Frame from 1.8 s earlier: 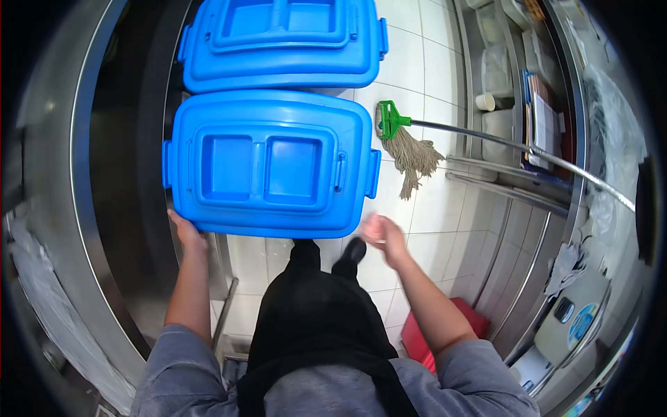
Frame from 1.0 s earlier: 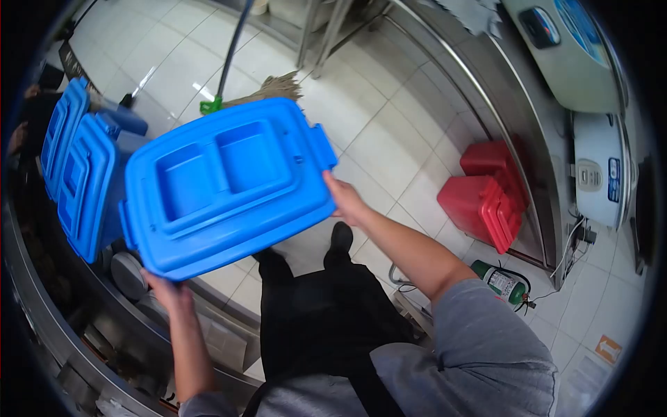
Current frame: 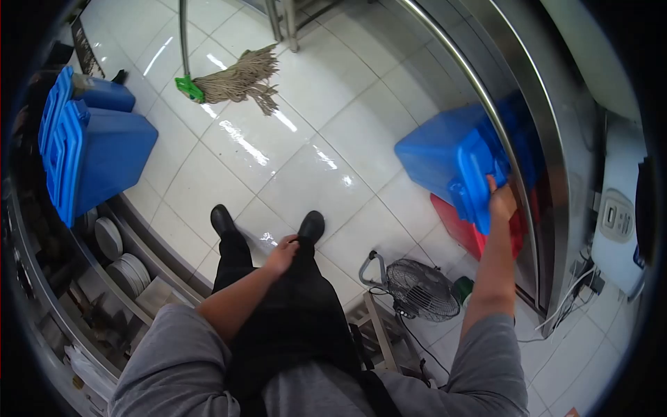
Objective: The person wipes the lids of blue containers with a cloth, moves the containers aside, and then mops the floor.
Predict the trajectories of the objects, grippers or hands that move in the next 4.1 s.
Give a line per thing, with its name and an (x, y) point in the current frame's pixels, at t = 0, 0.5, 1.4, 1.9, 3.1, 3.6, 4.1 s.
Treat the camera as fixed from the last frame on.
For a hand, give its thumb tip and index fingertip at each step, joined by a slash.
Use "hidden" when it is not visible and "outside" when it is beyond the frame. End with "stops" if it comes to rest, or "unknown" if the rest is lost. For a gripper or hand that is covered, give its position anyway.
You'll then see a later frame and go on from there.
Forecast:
blue lidded bin: (96, 158) (96, 158) (91, 158) (88, 167) (83, 159) (75, 165) (72, 169)
pink cloth: (383, 205) (303, 206) (64, 140) (51, 131) (61, 211) (60, 226) (65, 127)
left hand: (297, 242)/(296, 233) (220, 234)/(221, 228) (50, 196)/(52, 207) (50, 196)/(52, 207) (54, 198)/(54, 212) (74, 242)/(73, 231) (138, 281)/(139, 276)
right hand: (489, 174)/(515, 170) (309, 202)/(306, 200) (65, 135)/(58, 135) (47, 128)/(47, 126) (60, 211)/(60, 211) (65, 227)/(65, 230) (65, 125)/(65, 132)

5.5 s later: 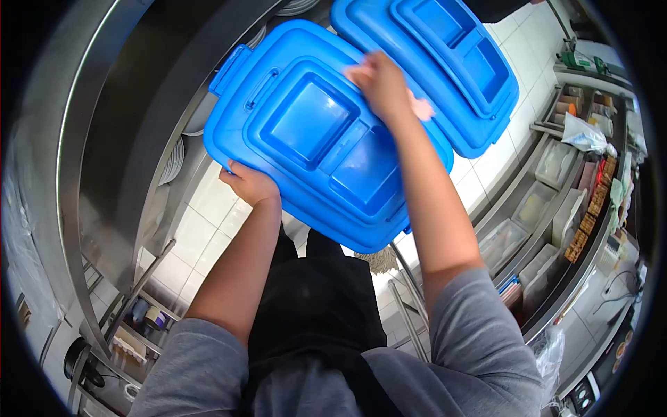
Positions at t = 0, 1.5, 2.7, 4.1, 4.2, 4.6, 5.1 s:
pink cloth: (384, 88) (313, 144) (290, 105) (374, 174) (371, 151) (365, 156) (415, 172)
right hand: (353, 69)/(365, 64) (306, 129)/(309, 101) (282, 113)/(299, 93) (373, 179)/(362, 174) (381, 166)/(372, 159) (368, 169)/(356, 164) (376, 172)/(378, 163)

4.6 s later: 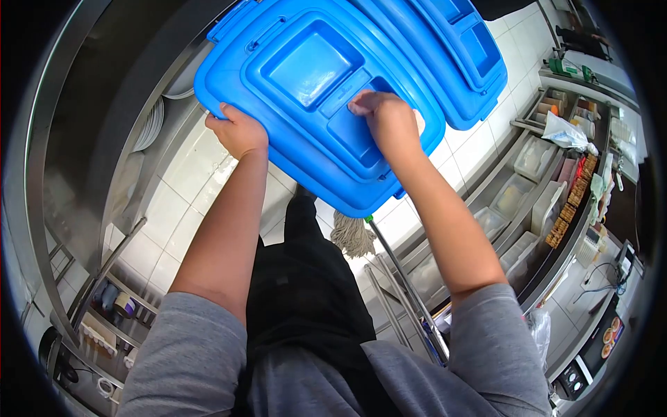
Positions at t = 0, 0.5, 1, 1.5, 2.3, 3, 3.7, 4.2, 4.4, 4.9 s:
blue lidded bin: (321, 99) (322, 96) (321, 97) (313, 99) (320, 104) (338, 108) (334, 281) (323, 350) (325, 368) (320, 361)
pink cloth: (365, 105) (414, 125) (362, 123) (349, 13) (383, 237) (390, 209) (330, 341) (310, 375) (299, 378) (297, 389)
left hand: (222, 103)/(217, 109) (223, 102)/(217, 109) (223, 102)/(217, 108) (222, 102)/(218, 107) (198, 109)/(193, 111) (238, 38)/(242, 51) (339, 231)/(319, 204) (287, 339)/(278, 327) (282, 376)/(286, 371) (301, 382)/(310, 382)
right hand: (368, 118)/(355, 112) (375, 122)/(377, 114) (340, 115)/(338, 116) (365, 21)/(352, 14) (410, 224)/(404, 216) (398, 194)/(384, 203) (306, 321)/(299, 317) (314, 374)/(314, 376) (303, 379)/(309, 390) (298, 388)/(305, 394)

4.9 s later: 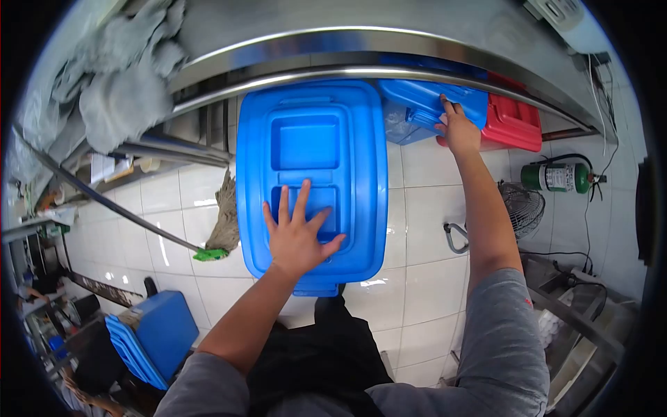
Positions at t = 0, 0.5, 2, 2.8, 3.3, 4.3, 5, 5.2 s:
blue lidded bin: (429, 104) (416, 114) (404, 104) (411, 88) (411, 88) (411, 88) hidden hidden
blue lidded bin: (311, 182) (312, 162) (332, 97) (329, 86) (329, 86) hidden hidden hidden
blue lidded bin: (152, 336) (152, 336) (152, 336) (152, 336) (152, 336) (142, 357) (146, 363) (145, 361)
pink cloth: (443, 127) hidden (467, 97) (346, 325) (307, 292) (116, 330) (151, 385) (163, 388)
left hand: (340, 234)/(330, 211) (344, 192)/(334, 171) (383, 106)/(384, 67) (305, 192)/(306, 161) (218, 339)/(209, 329) (142, 363)/(137, 368) (143, 364)/(139, 367) (144, 363)/(142, 365)
right hand: (440, 125)/(445, 94) (471, 98)/(472, 96) (423, 73)/(426, 58) (350, 315)/(349, 318) (307, 278)/(310, 271) (118, 331)/(114, 329) (152, 384)/(155, 387) (166, 387)/(166, 387)

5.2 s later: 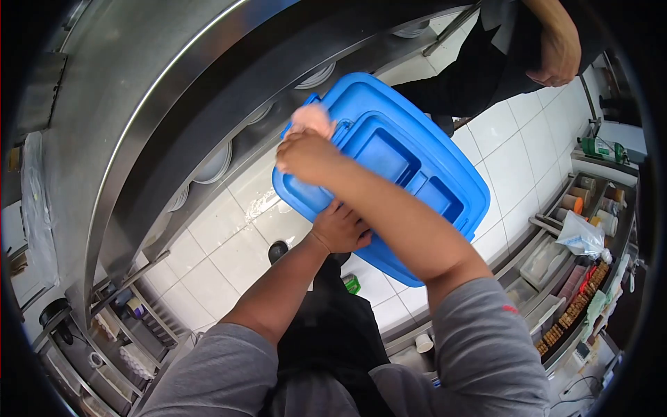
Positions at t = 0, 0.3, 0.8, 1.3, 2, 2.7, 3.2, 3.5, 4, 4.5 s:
blue lidded bin: (384, 175) (380, 187) (403, 196) (398, 204) (386, 205) (383, 195) (385, 191) (395, 197) (424, 209) (421, 202)
pink cloth: (312, 121) (403, 114) (447, 203) (434, 199) (441, 213) (358, 169) (424, 134) (479, 189) (426, 249) (412, 245)
left hand: (369, 229)/(378, 210) (368, 227)/(386, 206) (369, 225)/(389, 205) (371, 225)/(390, 204) (370, 224)/(388, 204) (372, 226)/(379, 212) (374, 225)/(380, 207) stops
right hand: (298, 154)/(299, 151) (410, 127)/(396, 117) (449, 202)/(449, 195) (427, 206)/(428, 182) (441, 222)/(434, 211) (353, 178)/(354, 176) (440, 151)/(435, 138) (486, 203)/(484, 184) (425, 262)/(424, 246) (426, 247)/(415, 238)

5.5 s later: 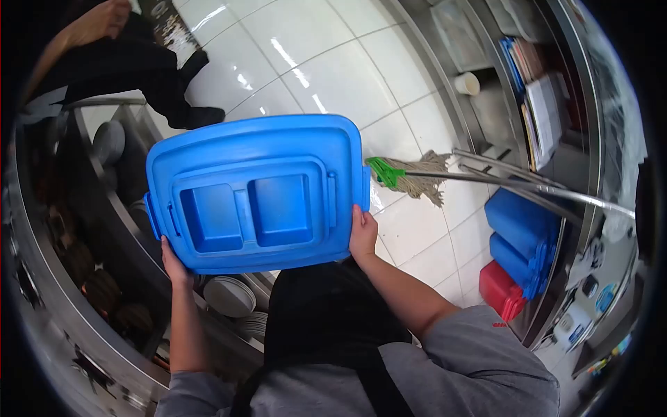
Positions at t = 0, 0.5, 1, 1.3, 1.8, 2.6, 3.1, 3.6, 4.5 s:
blue lidded bin: (258, 196) (364, 242) (430, 281) (474, 283) (503, 295) (529, 275) (533, 260) (532, 232) (531, 221)
pink cloth: (357, 215) (440, 261) (483, 287) (499, 296) (501, 317) (528, 285) (513, 287) (530, 274) (531, 253)
left hand: (163, 235)/(175, 228) (271, 250)/(275, 242) (402, 292)/(386, 279) (421, 304)/(406, 297) (478, 318)/(486, 311) (523, 275)/(531, 268) (534, 262)/(536, 257) (546, 226)/(550, 217) (555, 211)/(558, 203)
right hand: (353, 204)/(350, 213) (411, 279)/(395, 277) (449, 304)/(436, 307) (504, 293)/(499, 296) (498, 313)/(501, 313) (529, 282)/(534, 278) (514, 287)/(514, 286) (532, 273)/(532, 272) (535, 260)/(533, 257)

